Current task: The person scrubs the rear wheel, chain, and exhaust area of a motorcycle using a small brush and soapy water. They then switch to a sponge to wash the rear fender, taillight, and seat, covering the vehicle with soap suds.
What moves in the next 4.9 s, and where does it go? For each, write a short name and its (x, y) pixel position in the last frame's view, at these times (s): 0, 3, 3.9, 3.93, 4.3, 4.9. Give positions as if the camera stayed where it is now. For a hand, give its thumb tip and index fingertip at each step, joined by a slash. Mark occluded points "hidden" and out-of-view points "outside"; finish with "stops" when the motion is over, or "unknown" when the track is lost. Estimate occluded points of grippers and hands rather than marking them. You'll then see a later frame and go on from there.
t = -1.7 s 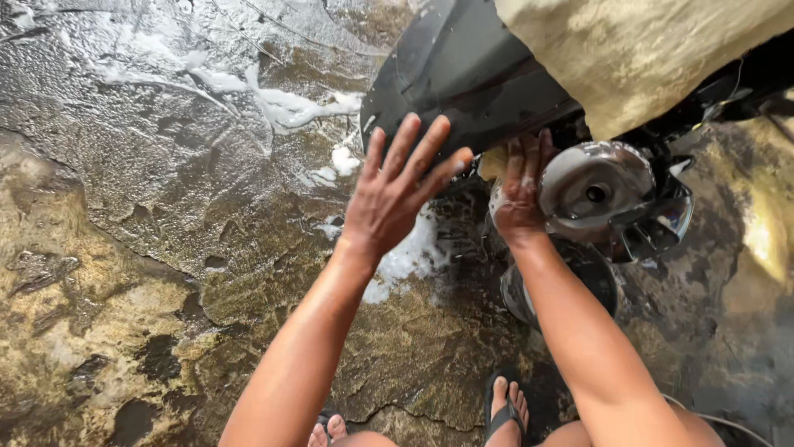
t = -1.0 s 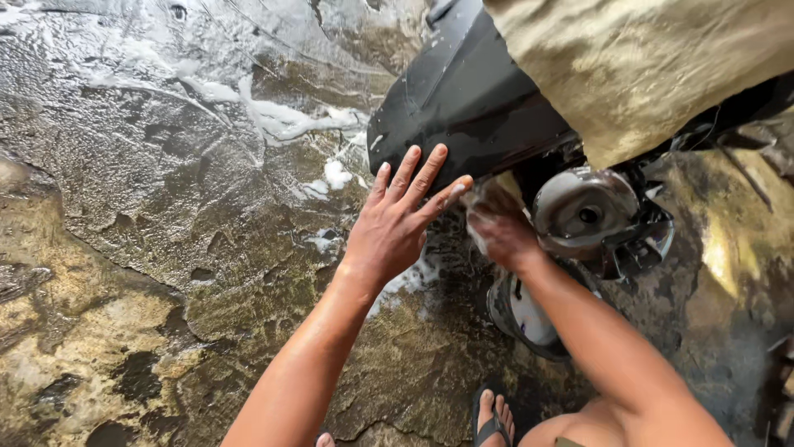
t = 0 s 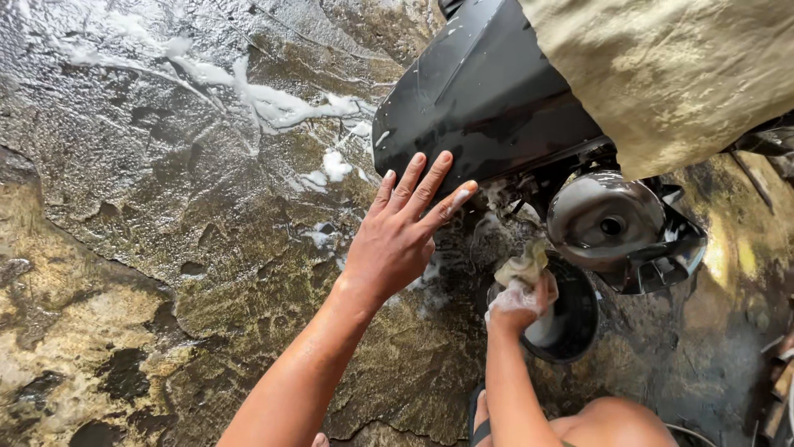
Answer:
soapy yellow sponge: (524, 268) (518, 220) (514, 232) (518, 233) (528, 248) (498, 236)
left hand: (421, 237)/(476, 191) (413, 247)/(464, 195) (409, 246)/(462, 194) (409, 246)/(461, 194) (414, 245)/(461, 193) (401, 246)/(456, 195)
right hand: (519, 277)/(548, 267) (526, 214)/(539, 200) (522, 239)/(519, 214) (518, 245)/(521, 212) (533, 246)/(543, 234) (472, 241)/(500, 239)

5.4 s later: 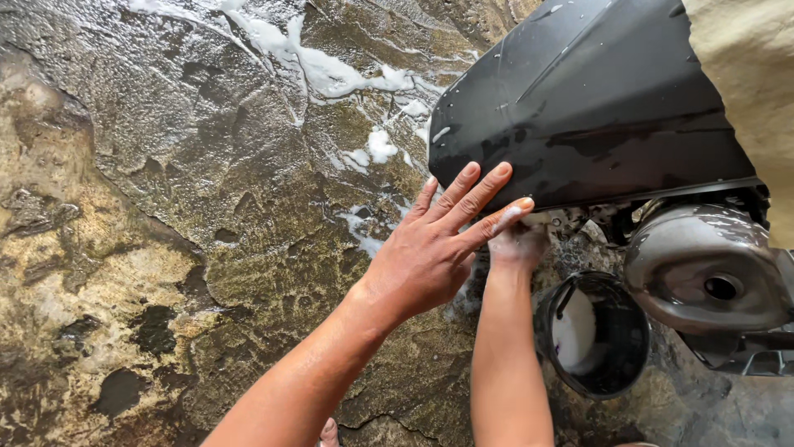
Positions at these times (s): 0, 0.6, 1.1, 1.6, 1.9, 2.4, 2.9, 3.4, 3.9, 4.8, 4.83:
soapy yellow sponge: (527, 226) (568, 270) (547, 224) (554, 265) (684, 217) (653, 265) (647, 253) (734, 246) outside outside outside
left hand: (455, 255)/(525, 209) (456, 266)/(525, 213) (469, 266)/(532, 209) (471, 274)/(525, 214) (479, 277)/(523, 214) (469, 289)/(503, 231) (471, 293)/(506, 235) (459, 291)/(490, 234) (447, 286)/(467, 231) (485, 275)/(552, 207) (490, 274)/(559, 206)
right hand: (480, 223)/(510, 214) (575, 288)/(573, 275) (530, 246)/(530, 213) (557, 320)/(536, 294) (677, 287)/(642, 228) (602, 338)/(577, 288) (610, 338)/(583, 290) (702, 307)/(670, 271) outside (775, 432)/outside (772, 426)/outside

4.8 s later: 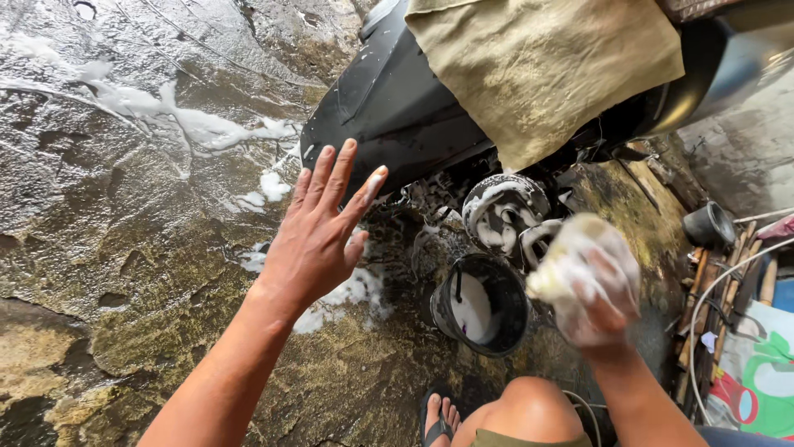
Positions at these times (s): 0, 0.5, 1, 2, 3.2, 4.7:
soapy yellow sponge: (577, 264) (575, 249) (420, 213) hidden (612, 208) (529, 105)
left hand: (361, 244)/(387, 177) (365, 240)/(393, 177) (352, 234)/(385, 176) (344, 236)/(373, 181) (465, 233)/(504, 196) (567, 195)/(547, 175)
right hand: (553, 293)/(557, 277) (559, 294)/(563, 273) (418, 242)/(408, 229) (426, 187)/(433, 166) (617, 232)/(609, 204) (521, 131)/(518, 124)

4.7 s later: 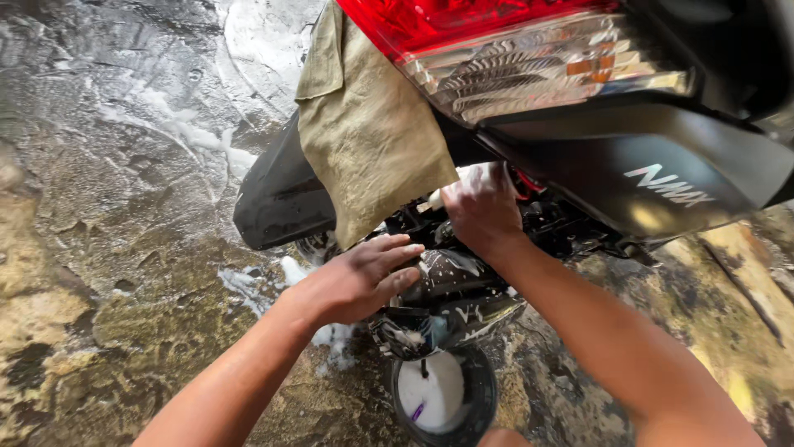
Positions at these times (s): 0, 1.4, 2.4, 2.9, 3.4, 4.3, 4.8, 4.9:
soapy yellow sponge: (462, 186) (496, 220) (472, 192) (550, 238) (507, 216) (450, 363) (469, 369) (486, 377)
left hand: (414, 283)/(420, 259) (428, 284)/(436, 259) (447, 301)/(437, 265) (444, 310)/(440, 266) (438, 308)/(437, 268) (438, 310)/(445, 270) stops
right hand: (451, 210)/(450, 203) (496, 209)/(516, 181) (452, 204)/(452, 196) (553, 243)/(549, 240) (550, 182)/(524, 177) (441, 384)/(446, 379) (467, 370)/(471, 360) (483, 367)/(479, 365)

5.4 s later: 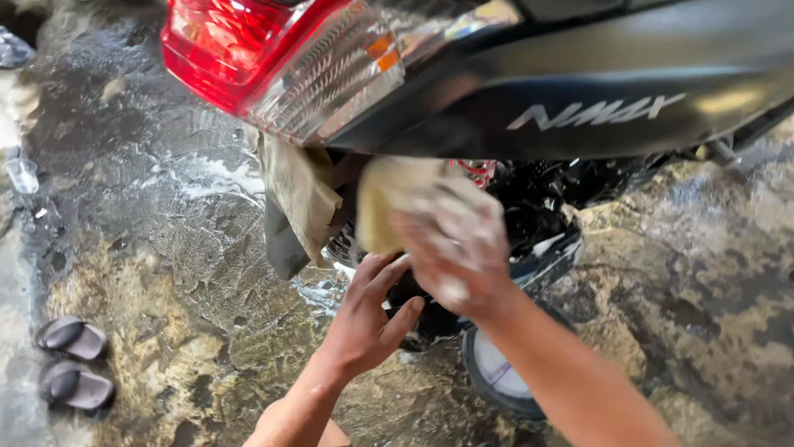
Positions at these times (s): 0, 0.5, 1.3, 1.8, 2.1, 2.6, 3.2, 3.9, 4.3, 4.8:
soapy yellow sponge: (409, 205) (363, 212) (446, 231) outside (339, 90) outside (463, 79) (746, 13) outside outside
left hand: (418, 306)/(414, 265) (288, 326)/(293, 286) (288, 79)/outside outside (207, 44)/outside outside (369, 14)/outside (392, 28)/outside (381, 40)/outside (343, 66)/outside
right hand: (417, 255)/(405, 221) (365, 258)/(335, 249) (435, 296)/(428, 236) (228, 45)/outside (325, 164)/(304, 132) (194, 99)/(187, 47) (432, 154)/(419, 123) (592, 92)/outside (697, 64)/outside outside

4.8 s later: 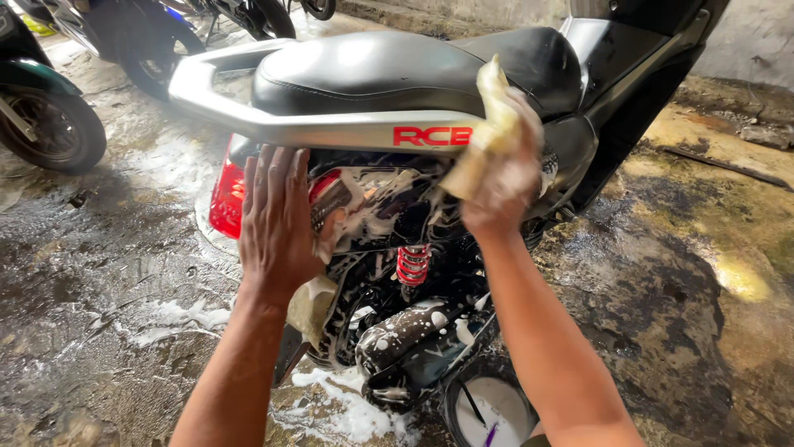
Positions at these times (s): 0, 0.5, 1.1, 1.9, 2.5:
soapy yellow sponge: (494, 130) (407, 130) (329, 147) (298, 134) (407, 140)
left hand: (340, 217)/(307, 161) (285, 167)/(211, 107) (263, 195)/(216, 113) (276, 187)/(203, 114) (264, 193)/(195, 144)
right hand: (470, 159)/(508, 111) (383, 184)/(400, 127) (329, 195)/(285, 163) (361, 166)/(336, 135) (384, 165)/(376, 134)

